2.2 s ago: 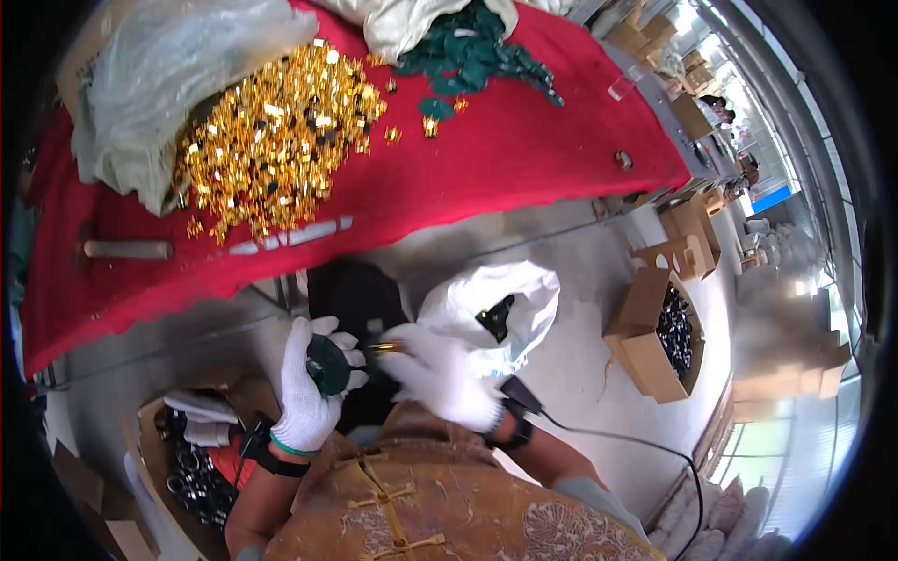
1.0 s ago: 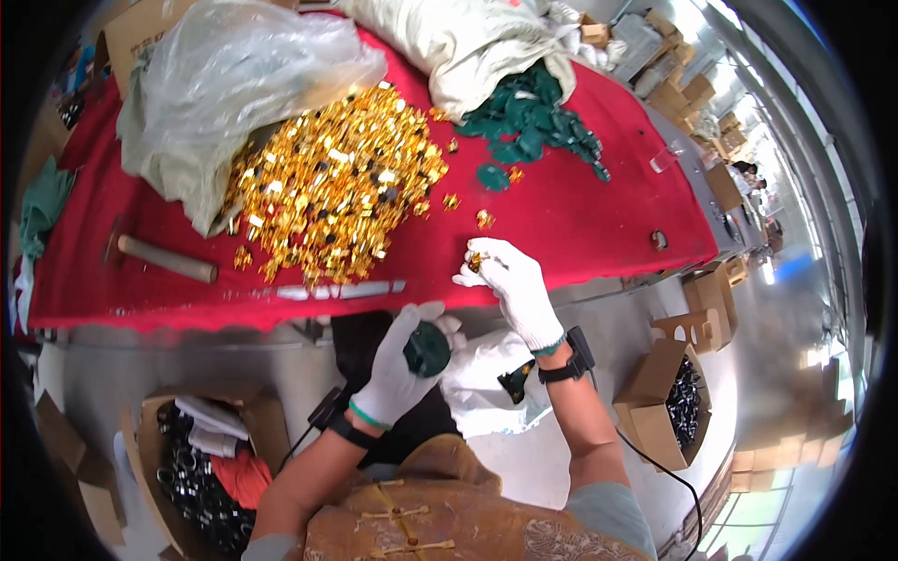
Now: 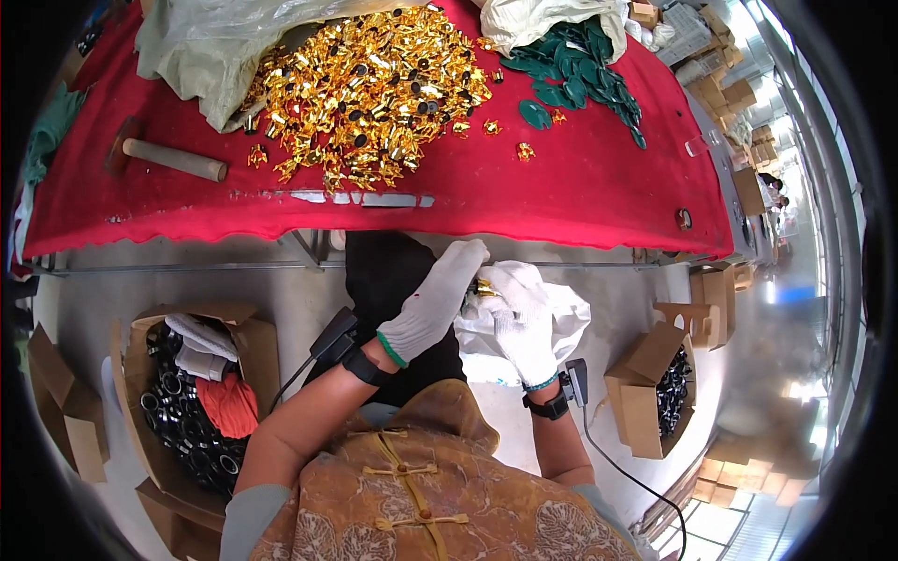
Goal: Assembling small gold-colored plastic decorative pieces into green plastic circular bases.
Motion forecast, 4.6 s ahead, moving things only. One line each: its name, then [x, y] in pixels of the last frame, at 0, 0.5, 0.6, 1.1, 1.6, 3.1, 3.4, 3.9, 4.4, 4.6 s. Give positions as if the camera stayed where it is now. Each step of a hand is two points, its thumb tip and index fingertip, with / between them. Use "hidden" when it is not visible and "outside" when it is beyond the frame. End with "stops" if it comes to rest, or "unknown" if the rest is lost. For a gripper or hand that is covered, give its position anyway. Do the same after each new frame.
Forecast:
green plastic circular base: [470, 293] [456, 304] [453, 306] [436, 319] [331, 369] hidden hidden [284, 393] [277, 381] [279, 389]
small gold decorative knob: [484, 288] [477, 296] [476, 297] [453, 313] [329, 368] [289, 377] [287, 381] [283, 388] [276, 373] [279, 385]
left hand: [471, 253]/[487, 259] [479, 253]/[488, 269] [480, 257]/[487, 271] [449, 271]/[467, 274] [331, 315]/[360, 329] [291, 342]/[309, 347] [307, 369]/[302, 349] [278, 346]/[305, 360] [269, 339]/[293, 341] [271, 341]/[302, 353]
right hand: [484, 306]/[486, 275] [484, 313]/[484, 282] [487, 314]/[482, 283] [463, 322]/[470, 285] [352, 372]/[353, 353] [301, 377]/[297, 366] [306, 371]/[306, 392] [298, 399]/[299, 377] [290, 387]/[289, 362] [298, 399]/[289, 370]

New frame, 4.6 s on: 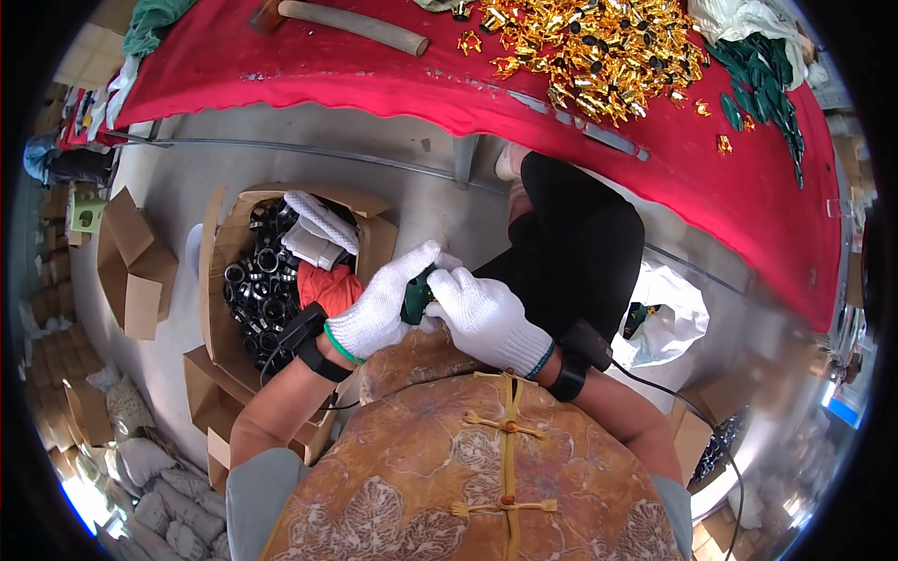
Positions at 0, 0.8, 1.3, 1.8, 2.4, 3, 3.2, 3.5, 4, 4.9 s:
green plastic circular base: [417, 297] [418, 295] [418, 284] hidden hidden [421, 288] [422, 280] [426, 265] [427, 268] [444, 259]
small gold decorative knob: [431, 295] [432, 292] [436, 282] hidden hidden [437, 271] [439, 266] [442, 257] [447, 265] [459, 255]
left hand: [428, 243]/[455, 265] [430, 243]/[454, 265] [423, 228]/[448, 241] [450, 257]/[448, 244] [449, 268]/[444, 259] [431, 237]/[444, 252] [455, 251]/[454, 254] [423, 215]/[450, 208] [414, 210]/[454, 218] [425, 227]/[448, 217]
right hand: [432, 313]/[435, 280] [429, 309]/[439, 284] [429, 299]/[446, 268] [444, 273]/[440, 296] [447, 276]/[440, 294] [431, 286]/[437, 275] [450, 266]/[439, 280] [428, 291]/[448, 226] [429, 306]/[439, 241] [443, 293]/[470, 223]

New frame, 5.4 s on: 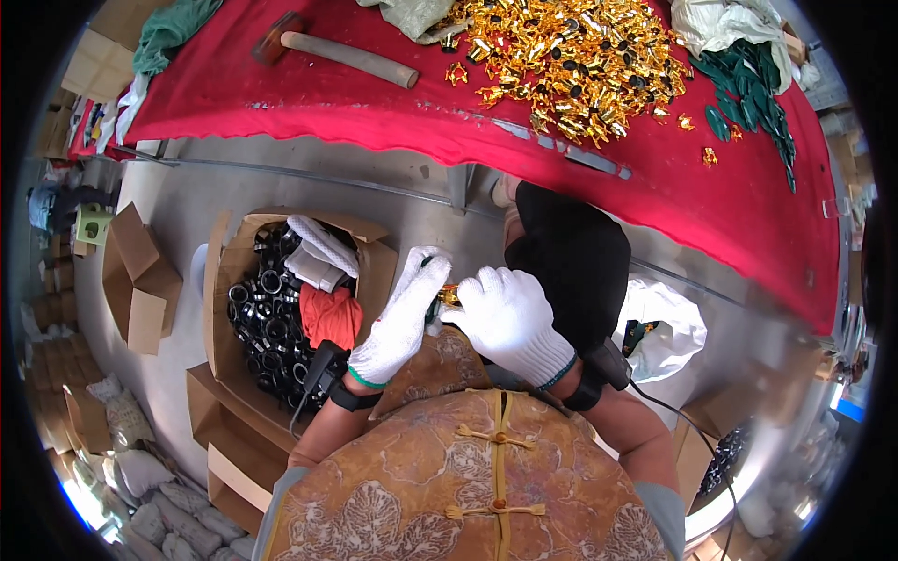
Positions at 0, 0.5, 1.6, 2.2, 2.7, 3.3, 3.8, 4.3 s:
green plastic circular base: [435, 309] [443, 307] hidden hidden [408, 321] hidden hidden hidden
small gold decorative knob: [449, 295] [449, 294] hidden hidden hidden hidden hidden [405, 305]
left hand: [436, 265]/[448, 262] [435, 259]/[459, 286] [408, 268]/[409, 251] [439, 276]/[427, 248] [392, 258]/[418, 298] [408, 294]/[408, 269] [407, 305]/[403, 282] [403, 298]/[407, 283]
right hand: [448, 316]/[470, 301] [448, 316]/[467, 293] [422, 259]/[427, 264] [425, 256]/[423, 264] [407, 308]/[432, 294] [416, 280]/[421, 276] [409, 304]/[415, 309] [404, 317]/[406, 285]

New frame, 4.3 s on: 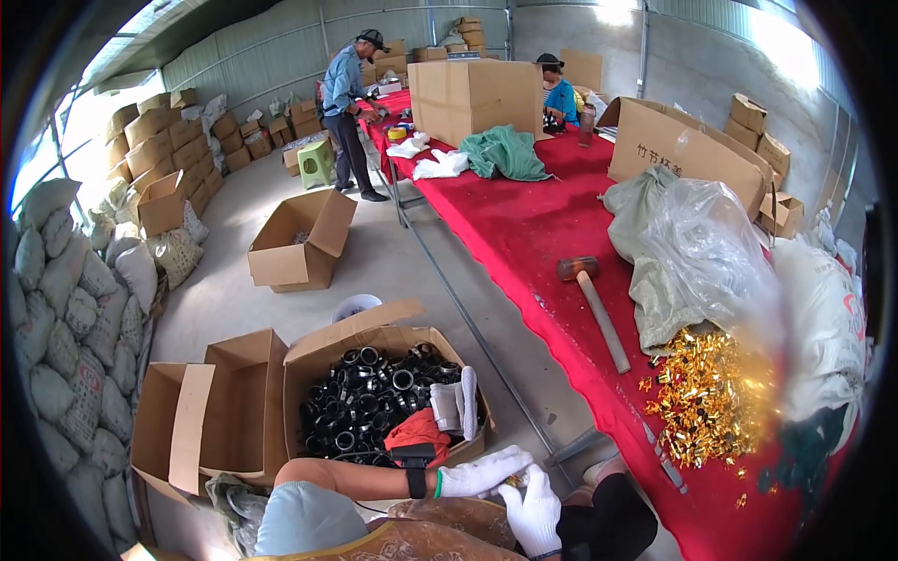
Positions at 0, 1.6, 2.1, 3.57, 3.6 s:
green plastic circular base: hidden [508, 477] hidden [494, 492] [494, 492]
left hand: [524, 476]/[527, 471] [516, 486]/[514, 473] [524, 470]/[519, 490] stops
right hand: [506, 486]/[525, 472] [491, 494]/[487, 489] [511, 487]/[503, 484] stops

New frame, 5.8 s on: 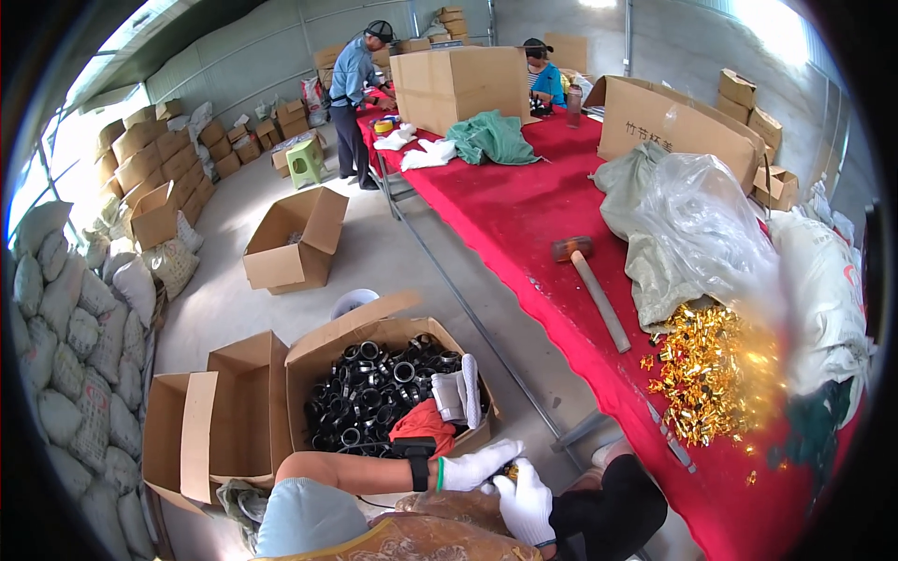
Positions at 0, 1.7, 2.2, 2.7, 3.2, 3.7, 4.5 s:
green plastic circular base: [502, 473] [604, 453] [648, 506] [650, 516] [649, 518] [654, 520] hidden
small gold decorative knob: [512, 471] [618, 446] [664, 499] [666, 511] [665, 512] [669, 514] [666, 520]
left hand: [520, 446]/[524, 465] [622, 419]/[629, 429] [681, 462]/[687, 467] [668, 479]/[674, 481] [656, 484]/[663, 485] [656, 491]/[662, 492] [648, 485]/[654, 484]
right hand: [498, 486]/[507, 476] [408, 454]/[418, 440] [412, 490]/[411, 494] [450, 512]/[439, 503] [427, 510]/[413, 501] [463, 515]/[456, 504] [463, 512]/[457, 496]

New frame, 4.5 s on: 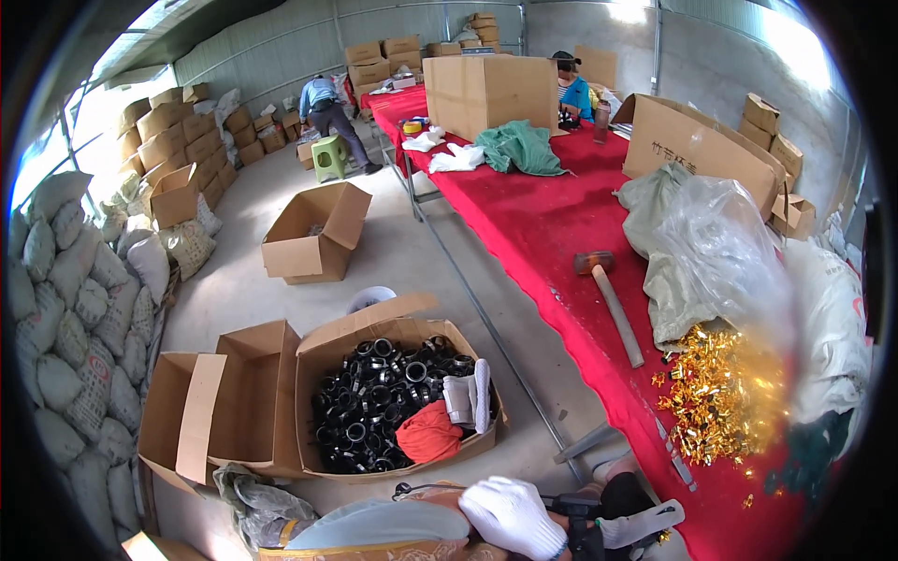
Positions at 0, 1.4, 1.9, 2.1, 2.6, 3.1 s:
green plastic circular base: hidden hidden [646, 535] [647, 533] [549, 477] [526, 488]
small gold decorative knob: [664, 537] [659, 532] [660, 532] [663, 529] [557, 477] hidden
left hand: [650, 502]/[655, 501] [640, 494]/[646, 490] [639, 497]/[644, 493] [639, 496]/[644, 492] [566, 449]/[570, 470] [548, 460]/[542, 489]
right hand: [469, 514]/[464, 498] [473, 505]/[462, 495] [463, 499]/[453, 482] [472, 508]/[457, 490] [559, 489]/[567, 472] [527, 496]/[536, 481]

